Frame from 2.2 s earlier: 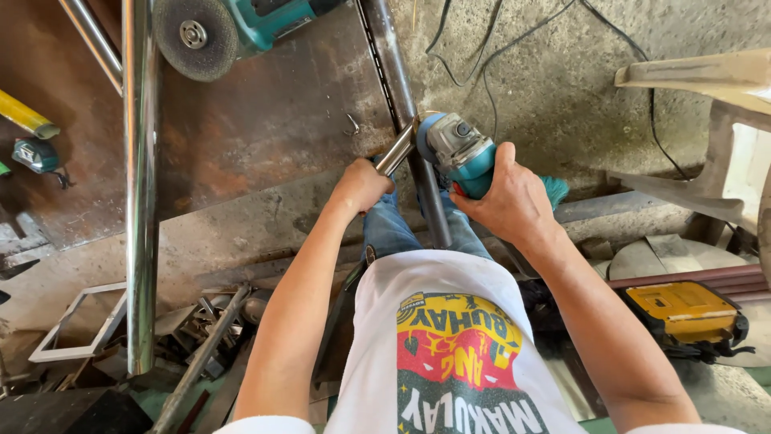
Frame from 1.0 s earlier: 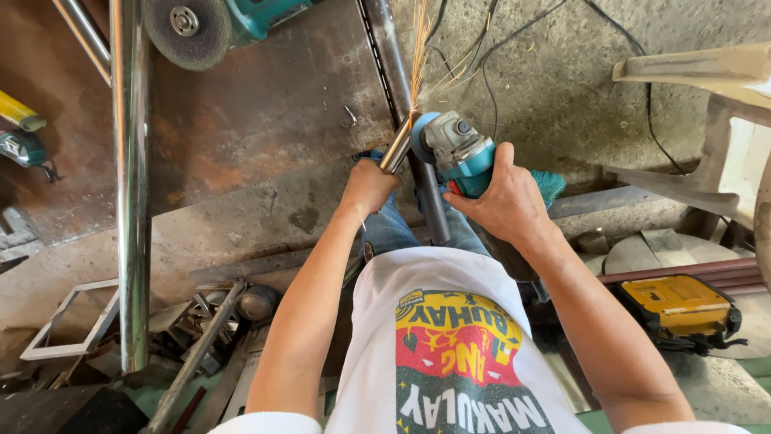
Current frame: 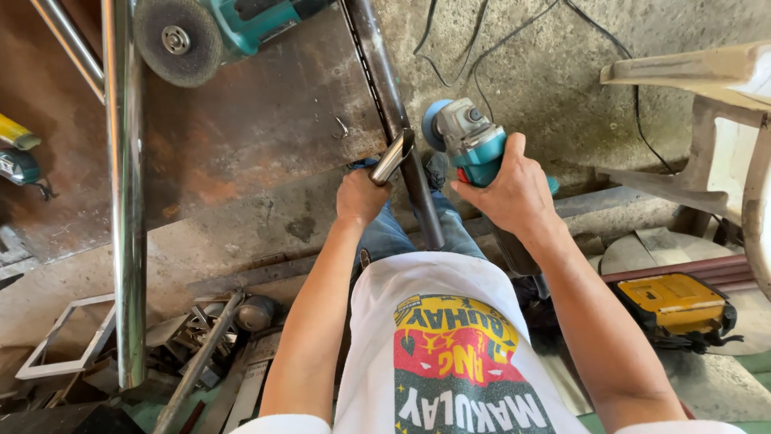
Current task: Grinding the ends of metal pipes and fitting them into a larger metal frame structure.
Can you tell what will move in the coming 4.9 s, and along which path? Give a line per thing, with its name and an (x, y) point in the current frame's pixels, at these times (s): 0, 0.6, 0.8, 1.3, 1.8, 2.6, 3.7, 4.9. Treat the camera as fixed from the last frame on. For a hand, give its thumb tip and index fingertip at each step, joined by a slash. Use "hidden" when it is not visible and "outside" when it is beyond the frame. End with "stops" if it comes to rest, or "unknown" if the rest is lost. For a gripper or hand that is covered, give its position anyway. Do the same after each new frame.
teal angle grinder with blue disc: (482, 157) (471, 152) (475, 151) (466, 158) (469, 167) (489, 179) (458, 137) (488, 154)
left hand: (386, 184)/(380, 184) (380, 180)/(368, 179) (381, 178)/(367, 179) (381, 186)/(372, 183) (387, 187)/(379, 183) (391, 189)/(384, 186) (404, 186)/(386, 184) (387, 191)/(377, 187)
right hand: (457, 178)/(506, 158) (447, 173)/(491, 151) (446, 177)/(493, 153) (441, 184)/(490, 157) (438, 193)/(487, 165) (459, 199)/(503, 171) (425, 157)/(477, 131) (455, 173)/(508, 147)

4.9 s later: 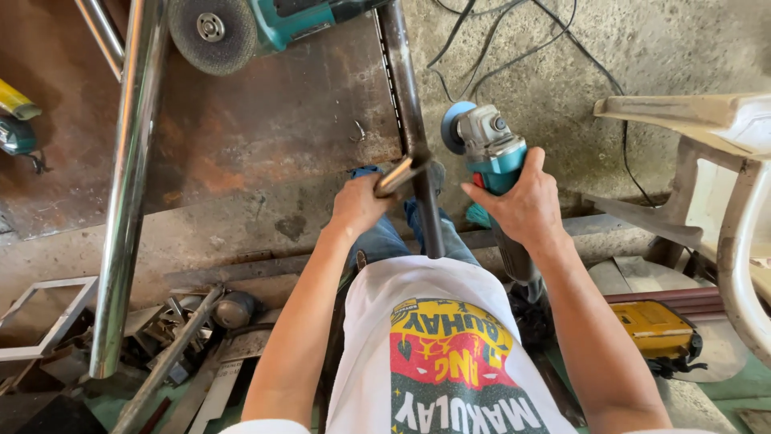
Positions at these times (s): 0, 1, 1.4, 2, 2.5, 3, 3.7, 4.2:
teal angle grinder with blue disc: (500, 171) (470, 168) (473, 166) (470, 170) (474, 169) (504, 169) (483, 193) (482, 196)
short notched steel pipe: (384, 187) (382, 189) (384, 187) (381, 188) (382, 186) (391, 171) (384, 182) (386, 182)
left hand: (395, 197)/(385, 193) (399, 192)/(380, 190) (399, 195)/(384, 191) (399, 192)/(381, 188) (396, 191)/(380, 188) (398, 182)/(386, 171) (400, 190)/(380, 184) (396, 189)/(379, 184)
right hand: (467, 186)/(519, 166) (445, 194)/(492, 168) (450, 191)/(494, 165) (448, 197)/(493, 169) (455, 194)/(497, 166) (473, 190)/(527, 155) (457, 221)/(499, 180) (459, 222)/(500, 185)

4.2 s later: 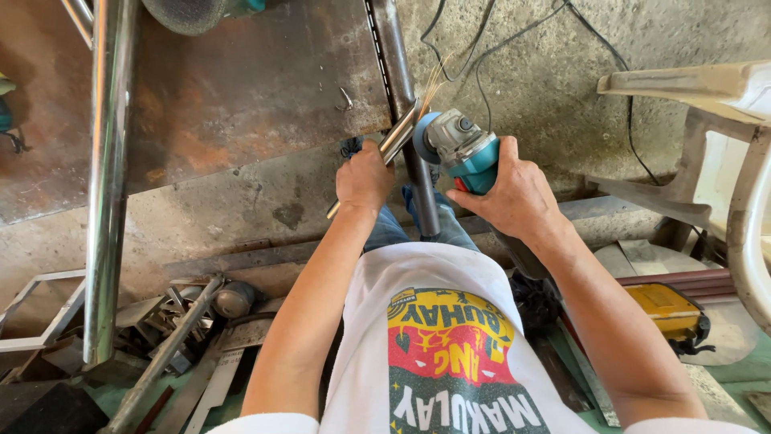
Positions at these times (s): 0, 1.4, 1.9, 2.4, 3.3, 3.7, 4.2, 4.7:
teal angle grinder with blue disc: (477, 164) (479, 159) (475, 146) (474, 136) (486, 124) (476, 133) (472, 138) (469, 142)
right hand: (452, 192)/(496, 152) (460, 188)/(501, 152) (460, 179)/(498, 134) (462, 173)/(500, 128) (476, 160)/(516, 116) (464, 165)/(500, 126) (458, 172)/(497, 131) (457, 178)/(497, 139)

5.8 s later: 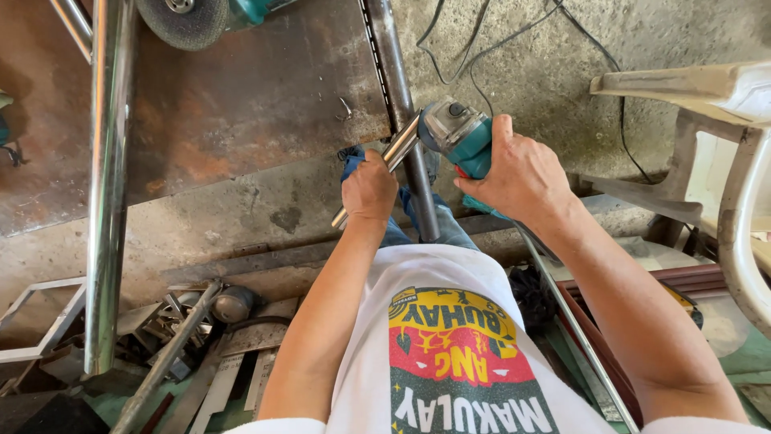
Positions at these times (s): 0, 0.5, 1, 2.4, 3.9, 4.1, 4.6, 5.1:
teal angle grinder with blue disc: (472, 145) (470, 145) (470, 143) (472, 142) (454, 141) (460, 138) stops
short notched steel pipe: (381, 168) (380, 169) (379, 168) (388, 166) (361, 173) stops
left hand: (389, 175)/(374, 168) (389, 175)/(375, 169) (388, 174)/(374, 167) (394, 177)/(379, 172) (368, 170)/(364, 173) stops
right hand: (463, 178)/(498, 136) (458, 177)/(496, 133) (457, 176)/(497, 134) (464, 176)/(499, 135) (438, 169)/(470, 114) (443, 165)/(477, 114) (447, 164)/(478, 112) (453, 164)/(483, 109)

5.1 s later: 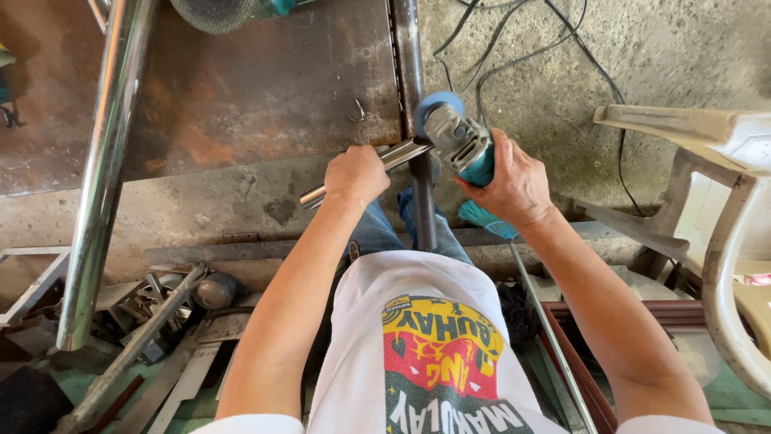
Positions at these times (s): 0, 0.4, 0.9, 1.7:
teal angle grinder with blue disc: (471, 154) (511, 159) (491, 204) (481, 206)
left hand: (372, 171)/(367, 173) (369, 163)/(367, 166) (364, 150)/(366, 158) (361, 157)/(365, 165)
right hand: (459, 178)/(495, 128) (484, 178)/(531, 141) (466, 229)/(507, 190) (459, 233)/(500, 199)

